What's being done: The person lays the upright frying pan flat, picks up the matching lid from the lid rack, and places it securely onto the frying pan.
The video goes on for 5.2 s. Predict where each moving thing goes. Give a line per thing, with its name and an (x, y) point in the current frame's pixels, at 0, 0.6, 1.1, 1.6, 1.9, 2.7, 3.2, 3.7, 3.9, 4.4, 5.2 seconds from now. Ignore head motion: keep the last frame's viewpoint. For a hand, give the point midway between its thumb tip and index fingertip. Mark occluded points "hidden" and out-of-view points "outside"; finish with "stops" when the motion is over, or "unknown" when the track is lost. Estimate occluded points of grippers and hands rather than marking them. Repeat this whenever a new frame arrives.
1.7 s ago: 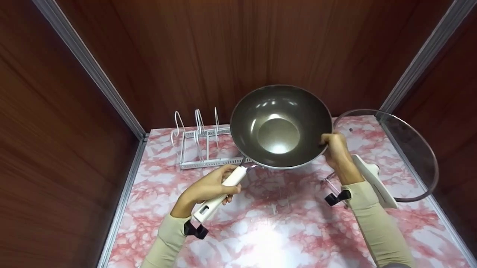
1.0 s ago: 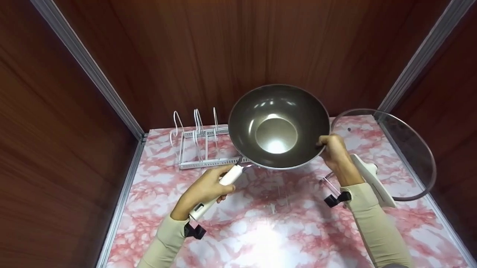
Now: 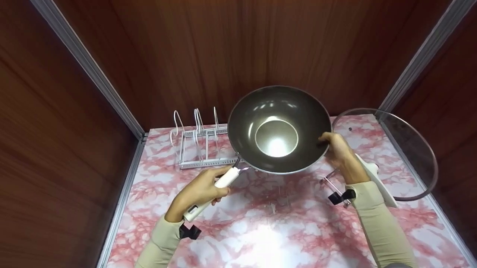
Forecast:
dark frying pan with white handle: (279, 130) (281, 131) (282, 132) (282, 132) (282, 132) (284, 137) (283, 141) (285, 144) (285, 145) (285, 149) (284, 157)
left hand: (237, 176) (233, 177) (226, 176) (222, 173) (220, 172) (216, 174) (213, 173) (212, 174) (213, 175) (212, 178) (210, 181)
right hand: (323, 135) (329, 140) (329, 142) (328, 145) (327, 146) (329, 140) (328, 150) (329, 155) (330, 157) (329, 160) (327, 169)

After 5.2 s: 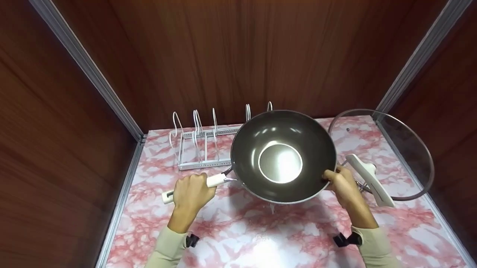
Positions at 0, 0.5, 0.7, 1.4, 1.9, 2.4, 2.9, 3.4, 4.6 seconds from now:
dark frying pan with white handle: (282, 157) (282, 162) (282, 164) (280, 168) (277, 172) (278, 175) (276, 178) (276, 182) (274, 188)
left hand: (209, 182) (209, 186) (208, 187) (207, 192) (205, 195) (205, 196) (204, 199) (205, 201) (205, 205)
right hand: (325, 169) (325, 175) (324, 177) (321, 182) (318, 187) (317, 190) (316, 193) (314, 197) (311, 202)

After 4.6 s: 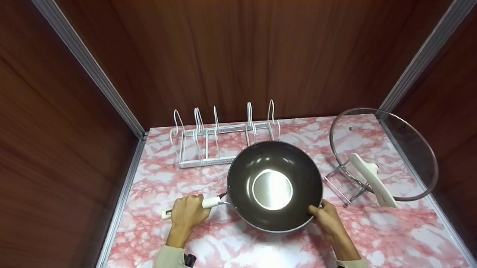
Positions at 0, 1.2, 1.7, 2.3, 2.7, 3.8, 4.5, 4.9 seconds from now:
left hand: (205, 203) (208, 205) (207, 206) (207, 205) (207, 204) (209, 203) (213, 204) (220, 200)

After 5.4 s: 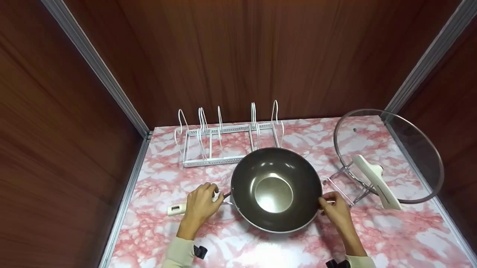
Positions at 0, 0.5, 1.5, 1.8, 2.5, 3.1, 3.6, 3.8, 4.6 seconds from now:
left hand: (223, 191) (228, 187) (248, 177) (255, 174) (271, 171) (282, 167) (294, 166) (297, 166) (311, 167)
right hand: (325, 195) (328, 192) (329, 184) (329, 181) (328, 177) (329, 176) (330, 174) (332, 174) (337, 172)

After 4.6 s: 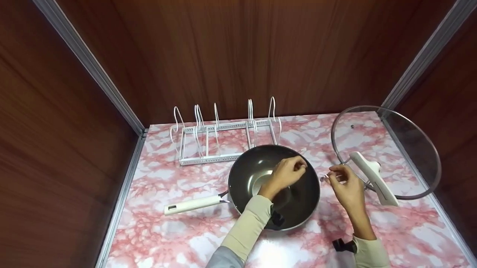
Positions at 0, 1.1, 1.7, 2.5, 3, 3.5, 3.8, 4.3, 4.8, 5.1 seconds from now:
left hand: (309, 165) (319, 166) (327, 166) (335, 165) (342, 163) (350, 166) (353, 168) (349, 167) stops
right hand: (335, 169) (345, 167) (355, 165) (370, 167) (377, 170) (379, 172) (379, 175) (375, 174) stops

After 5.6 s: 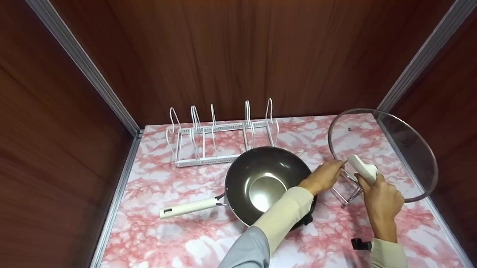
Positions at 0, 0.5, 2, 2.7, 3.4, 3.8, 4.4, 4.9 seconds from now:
glass lid with white handle: (383, 155) (383, 155) (384, 155) (387, 154) (390, 152) (393, 150) (396, 148) (397, 147)
right hand: (371, 176) (371, 176) (371, 176) (373, 175) (375, 172) (378, 172) stops

